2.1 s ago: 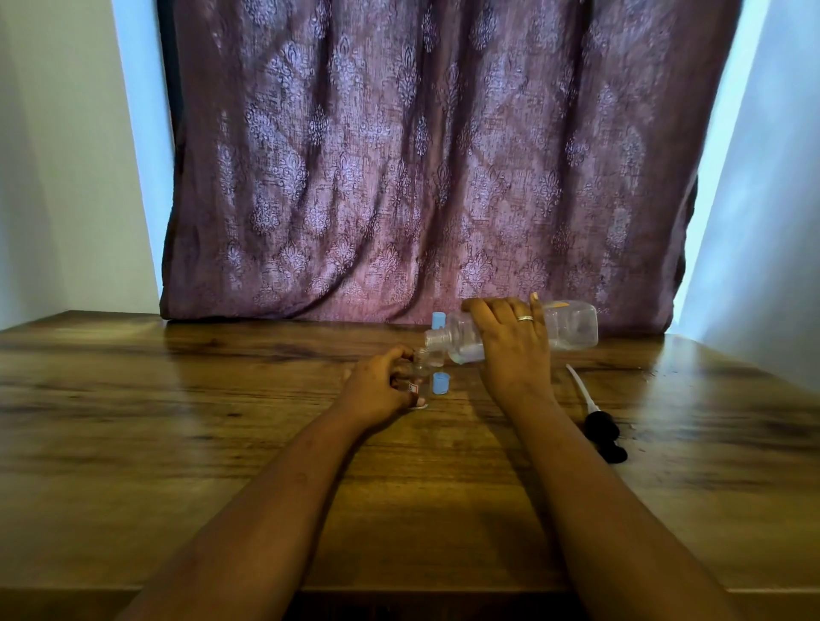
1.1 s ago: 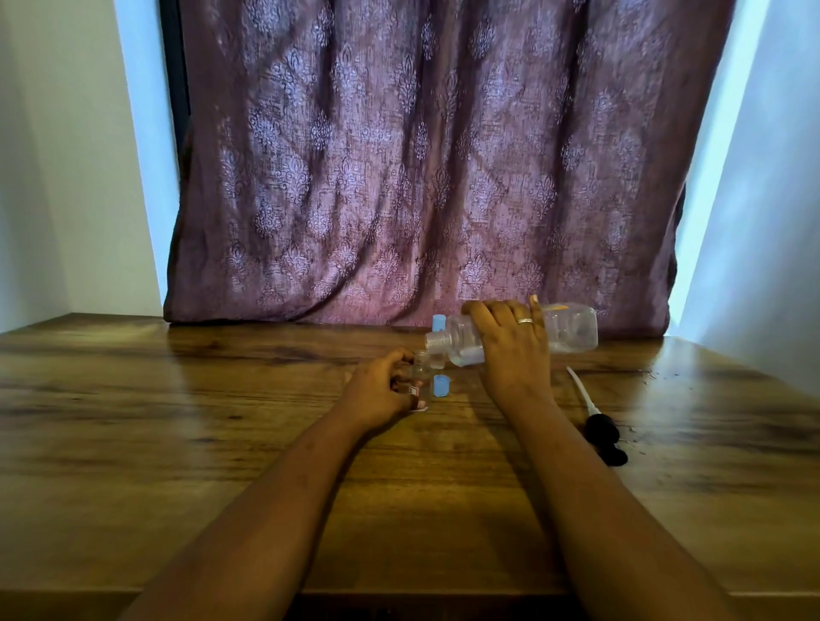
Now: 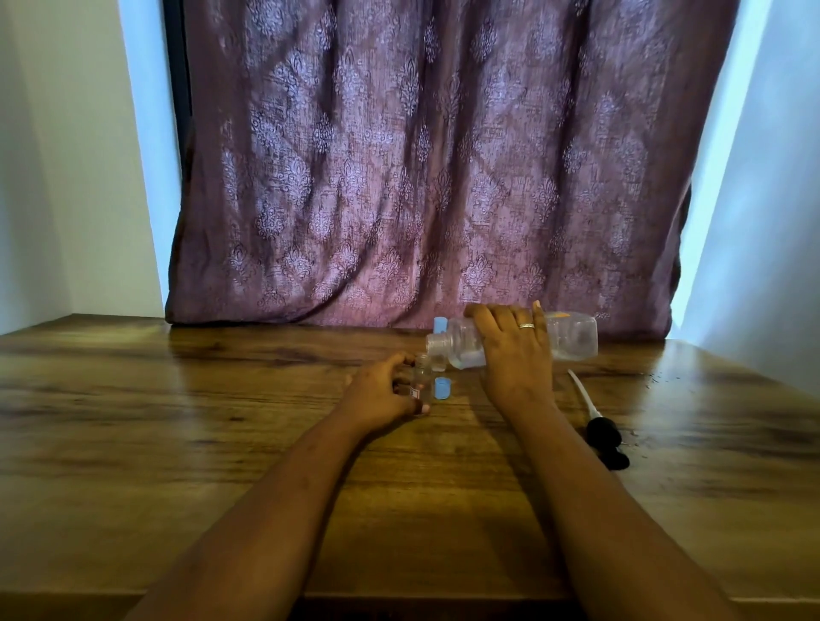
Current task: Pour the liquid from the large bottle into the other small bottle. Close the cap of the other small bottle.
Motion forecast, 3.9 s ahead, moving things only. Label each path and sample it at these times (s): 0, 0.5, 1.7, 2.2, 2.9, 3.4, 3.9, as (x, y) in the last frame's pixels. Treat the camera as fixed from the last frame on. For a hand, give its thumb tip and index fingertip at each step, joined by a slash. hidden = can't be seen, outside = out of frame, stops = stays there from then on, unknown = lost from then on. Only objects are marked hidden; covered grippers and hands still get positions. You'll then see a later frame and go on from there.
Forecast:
large clear labelled bottle: (519, 339) (504, 314) (518, 338) stops
small light blue cap: (442, 388) (442, 388) (439, 388) (453, 338) (422, 353) stops
left hand: (438, 411)/(429, 364) (441, 388)/(431, 357) (423, 392)/(418, 368) (421, 394)/(420, 368) (438, 394)/(435, 370) (432, 398)/(427, 376) (430, 400)/(428, 376)
right hand: (493, 351)/(473, 313) (478, 333)/(522, 286) (450, 400)/(427, 370) (450, 334)/(451, 317) (421, 355)/(419, 339) (417, 365)/(412, 334) (414, 366)/(413, 334)

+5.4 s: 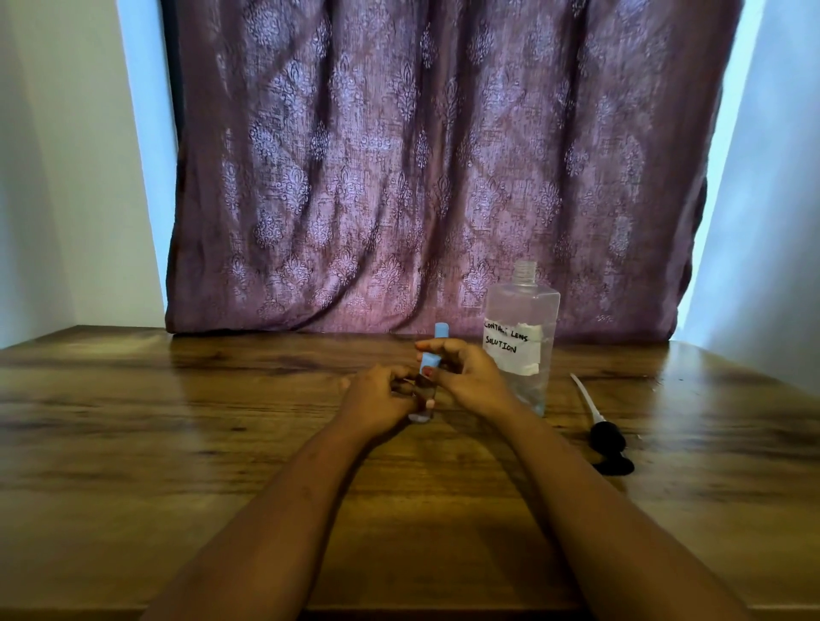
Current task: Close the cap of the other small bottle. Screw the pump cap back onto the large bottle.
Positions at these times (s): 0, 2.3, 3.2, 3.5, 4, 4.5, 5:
large clear labelled bottle: (519, 342) (519, 342) (494, 339) (496, 341) (500, 340) stops
small clear bottle: (423, 396) (386, 360) stops
small light blue cap: (430, 361) (386, 333) stops
black pump cap with tube: (607, 438) (588, 436) (635, 108) (662, 90) (633, 103) (524, 248) (531, 248)
left hand: (440, 398)/(434, 374) (511, 392)/(458, 341) (521, 370)/(468, 325) (520, 372)/(467, 326) (529, 373)/(473, 321) (533, 377)/(481, 320) (540, 371)/(480, 316)
right hand: (422, 371)/(415, 346) (599, 424)/(579, 412) (603, 106)/(598, 115) (628, 86)/(627, 92) (600, 104)/(602, 107) (508, 267)/(524, 233) (495, 265)/(507, 242)

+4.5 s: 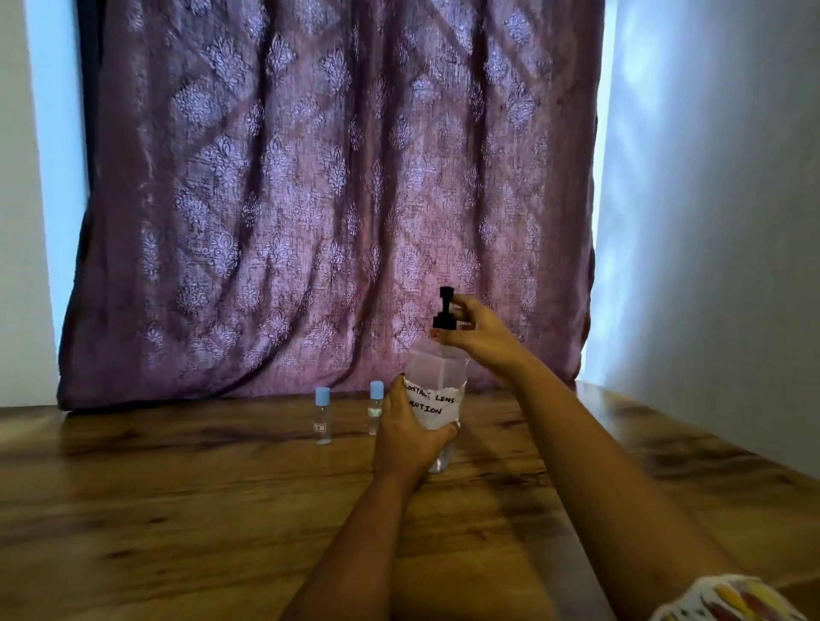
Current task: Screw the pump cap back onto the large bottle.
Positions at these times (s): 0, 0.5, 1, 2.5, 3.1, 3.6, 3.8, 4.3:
large clear labelled bottle: (434, 398) (435, 398) (435, 400) (439, 401) (445, 400) (450, 402) (457, 402) (486, 373)
black pump cap with tube: (445, 316) (451, 316) (449, 320) (456, 319) (467, 319) (472, 322) (467, 324) (492, 296)
left hand: (460, 429)/(412, 379) (465, 425)/(411, 375) (464, 425)/(410, 376) (470, 426)/(412, 371) (476, 430)/(419, 370) (476, 426)/(424, 378) (488, 424)/(427, 378) (375, 409)/(355, 359)
right hand: (432, 333)/(444, 301) (421, 332)/(431, 309) (432, 342)/(437, 315) (441, 337)/(438, 320) (449, 331)/(442, 318) (452, 321)/(458, 316) (434, 387)/(485, 339) (468, 358)/(506, 332)

